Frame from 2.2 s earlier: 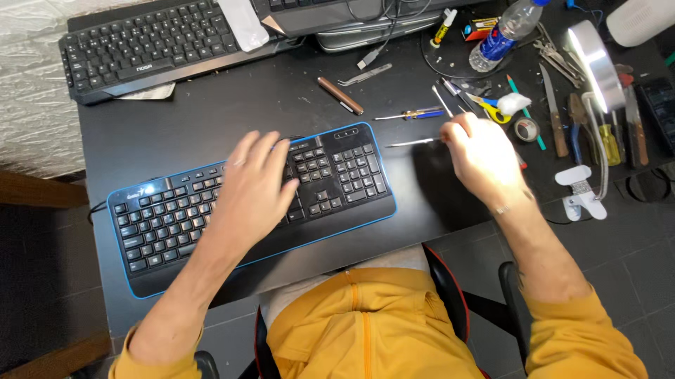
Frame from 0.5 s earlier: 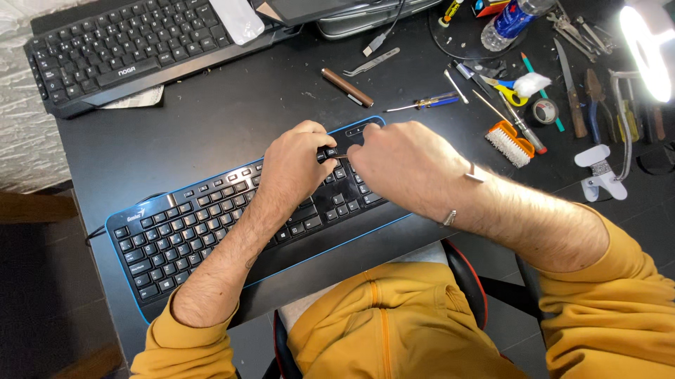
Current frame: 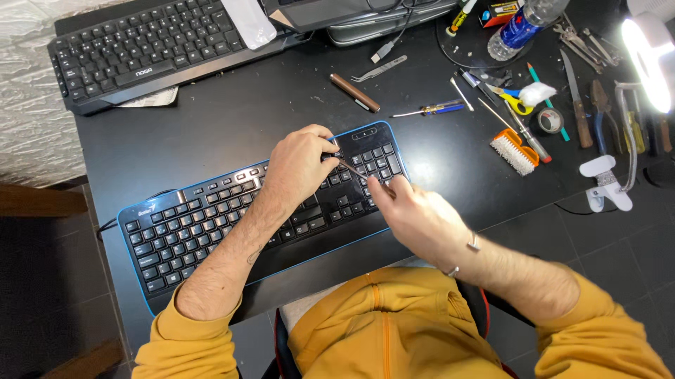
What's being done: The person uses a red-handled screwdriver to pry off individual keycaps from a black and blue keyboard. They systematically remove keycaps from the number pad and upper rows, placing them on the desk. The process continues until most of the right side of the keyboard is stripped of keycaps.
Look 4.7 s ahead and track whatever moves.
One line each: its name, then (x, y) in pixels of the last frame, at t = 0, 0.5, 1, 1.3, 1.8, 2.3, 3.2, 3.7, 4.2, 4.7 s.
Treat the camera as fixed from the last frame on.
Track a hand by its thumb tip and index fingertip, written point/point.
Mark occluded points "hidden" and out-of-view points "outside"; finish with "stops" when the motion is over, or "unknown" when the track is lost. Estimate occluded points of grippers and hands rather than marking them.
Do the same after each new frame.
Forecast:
red-handled screwdriver: (372, 181) (370, 187) (379, 189) (408, 206) (419, 211) (414, 214) (378, 185) (363, 186) (369, 173) (360, 190)
black keycap: (331, 153) (333, 150) (331, 152) (319, 133) hidden hidden (302, 102) stops
black keycap: (319, 149) (319, 149) (319, 149) (319, 149) (319, 149) (319, 149) (321, 159) (322, 164) (322, 164) (319, 160)
left hand: (332, 161)/(337, 151) (333, 160)/(335, 150) (332, 162)/(328, 153) (317, 141)/(312, 133) (299, 117)/(300, 108) (305, 124)/(304, 106) (322, 173)/(322, 148) (325, 176)/(327, 168) (326, 176)/(329, 167) (320, 169)/(328, 161)
right hand: (391, 200)/(376, 185) (382, 207)/(371, 190) (388, 204)/(382, 186) (411, 215)/(411, 202) (424, 216)/(424, 210) (425, 216)/(422, 211) (390, 200)/(383, 188) (377, 197)/(367, 189) (370, 180)/(362, 180) (379, 211)/(362, 191)

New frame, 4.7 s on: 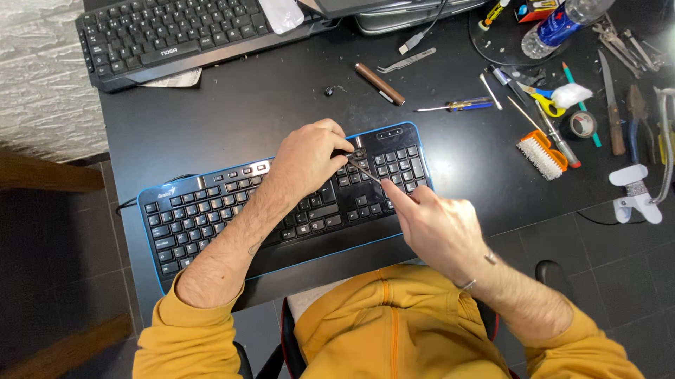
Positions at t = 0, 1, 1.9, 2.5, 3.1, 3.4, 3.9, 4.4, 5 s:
red-handled screwdriver: (384, 184) (400, 177) (379, 184) (384, 171) (372, 194) (384, 200) (444, 193) (436, 195) (478, 182)
black keycap: (343, 151) (292, 115) (293, 97) stops
black keycap: (325, 146) (325, 146) (330, 151) (335, 155) (331, 153) (331, 154) (276, 103) (280, 100) (285, 97)
left hand: (342, 160)/(351, 152) (287, 124)/(289, 114) (333, 169)/(342, 164) (333, 167)/(343, 159) (331, 165)/(339, 159) (332, 167)/(331, 162) (271, 106)/(283, 109) (283, 105)/(297, 91) (406, 204)/(415, 164)
right hand: (403, 207)/(386, 185) (414, 199)/(401, 181) (386, 193)/(380, 181) (382, 176)/(380, 174) (381, 211)/(374, 193) (395, 216)/(389, 197) (447, 207)/(449, 195) (439, 210)/(453, 199) (484, 195)/(490, 188)

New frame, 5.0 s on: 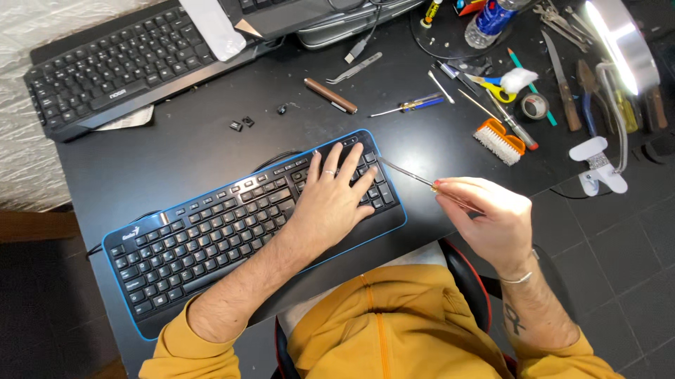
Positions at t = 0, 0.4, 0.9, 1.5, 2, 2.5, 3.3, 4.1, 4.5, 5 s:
red-handled screwdriver: (428, 183) (424, 181) (418, 183) (407, 190) (406, 192) (411, 190) (417, 195) (430, 194) (412, 185) (403, 181)
black keycap: (370, 157) (370, 157) (371, 156) (371, 156) (372, 157) hidden hidden (260, 115) stops
left hand: (370, 211)/(372, 170) (374, 211)/(372, 173) (372, 176)/(371, 168) (367, 164)/(374, 150) (374, 170)/(376, 153) (314, 124)/(319, 121) (266, 124)/(288, 102) (345, 200)/(360, 176) stops
right hand: (437, 195)/(439, 188) (435, 188)/(434, 185) (426, 194)/(423, 182) (422, 207)/(410, 191) (417, 208)/(408, 189) (421, 205)/(414, 188) (423, 209)/(429, 192) (433, 197)/(441, 189) (416, 189)/(422, 182) (405, 186)/(412, 179)

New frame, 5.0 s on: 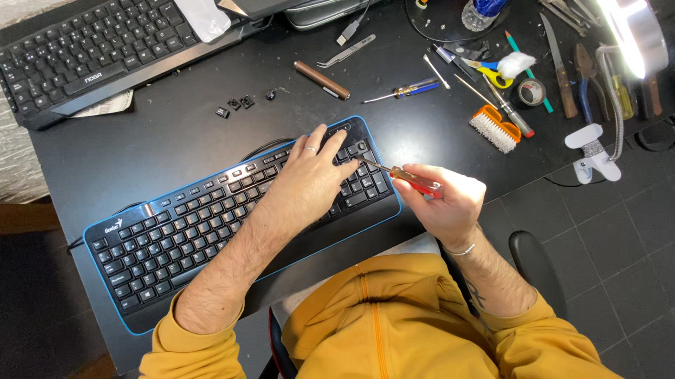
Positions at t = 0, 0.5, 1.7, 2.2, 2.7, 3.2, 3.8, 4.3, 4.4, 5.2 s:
red-handled screwdriver: (395, 172) (395, 191) (391, 193) (400, 187) (400, 181) (404, 181) (404, 188) (388, 184) (387, 184) (391, 190)
black keycap: (352, 149) (352, 149) (352, 151) (300, 124) (254, 100) (260, 92) stops
left hand: (336, 189)/(353, 166) (349, 157)/(361, 139) (352, 158)/(362, 144) (325, 136)/(323, 127) (252, 115)/(256, 99) (255, 109)/(259, 87) (344, 164)/(347, 157) (344, 165)/(346, 165) (344, 167)/(346, 164) (342, 163)/(345, 151)
right hand: (398, 177)/(405, 169) (401, 206)/(409, 200) (396, 205)/(404, 199) (407, 198)/(414, 190) (407, 193)/(412, 183) (412, 192)/(421, 180) (413, 200)/(421, 190) (397, 192)/(401, 183) (396, 191)/(400, 182) (402, 203)/(408, 194)

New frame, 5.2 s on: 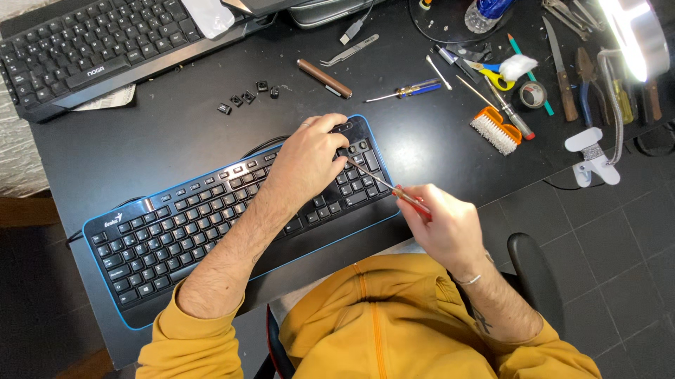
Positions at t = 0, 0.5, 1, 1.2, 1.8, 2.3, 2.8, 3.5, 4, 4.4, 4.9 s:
red-handled screwdriver: (392, 188) (388, 192) (389, 189) (396, 184) (402, 177) (404, 177) (426, 172) (384, 189) (373, 185) (381, 191) (376, 196)
black keycap: (342, 152) (342, 152) (340, 151) (329, 135) (236, 102) (248, 114) stops
left hand: (343, 161)/(346, 150) (343, 161)/(347, 148) (343, 159)/(344, 150) (330, 140)/(333, 140) (227, 101)/(236, 92) (228, 105)/(238, 99) (331, 160)/(336, 157) (336, 169)/(341, 164) (336, 168)/(342, 166) (330, 166)/(335, 155) (331, 166)/(338, 154)
right hand: (402, 202)/(409, 193) (397, 207)/(405, 201) (401, 204)/(407, 196) (405, 199)/(409, 188) (412, 191)/(414, 180) (412, 191)/(415, 180) (442, 193)/(449, 184) (399, 204)/(406, 193) (384, 197)/(389, 188) (392, 208)/(400, 196) (390, 212)/(397, 202)

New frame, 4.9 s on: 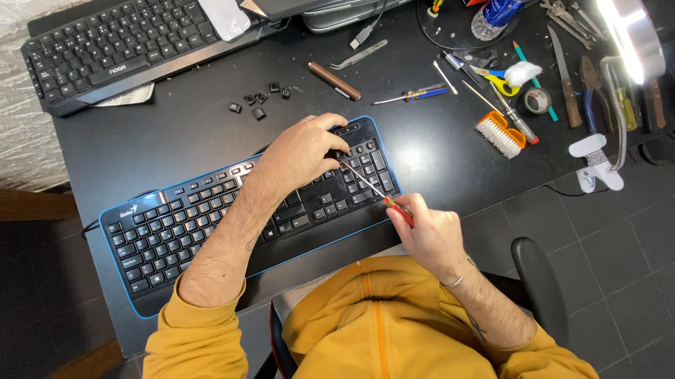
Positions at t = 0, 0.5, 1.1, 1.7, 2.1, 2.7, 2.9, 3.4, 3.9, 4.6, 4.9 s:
red-handled screwdriver: (382, 196) (411, 175) (415, 172) (418, 171) (433, 169) (442, 199) (438, 198) (425, 192) (428, 199) (419, 206) (418, 205)
black keycap: (336, 154) (292, 131) (241, 105) (241, 98) (249, 108) stops
left hand: (338, 165)/(345, 154) (297, 109)/(305, 102) (237, 110)/(249, 107) (241, 105)/(247, 96) (322, 138)/(332, 117) (369, 222)/(385, 180) (367, 223)/(384, 181) (371, 214)/(385, 184) (375, 173)/(381, 139) stops
right hand: (395, 211)/(402, 202) (420, 189)/(423, 179) (424, 186)/(428, 178) (425, 185)/(429, 176) (440, 183)/(445, 173) (456, 206)/(460, 200) (447, 201)/(448, 198) (432, 197)/(434, 192) (433, 210)/(440, 205) (425, 217)/(433, 212) (426, 218)/(431, 212)

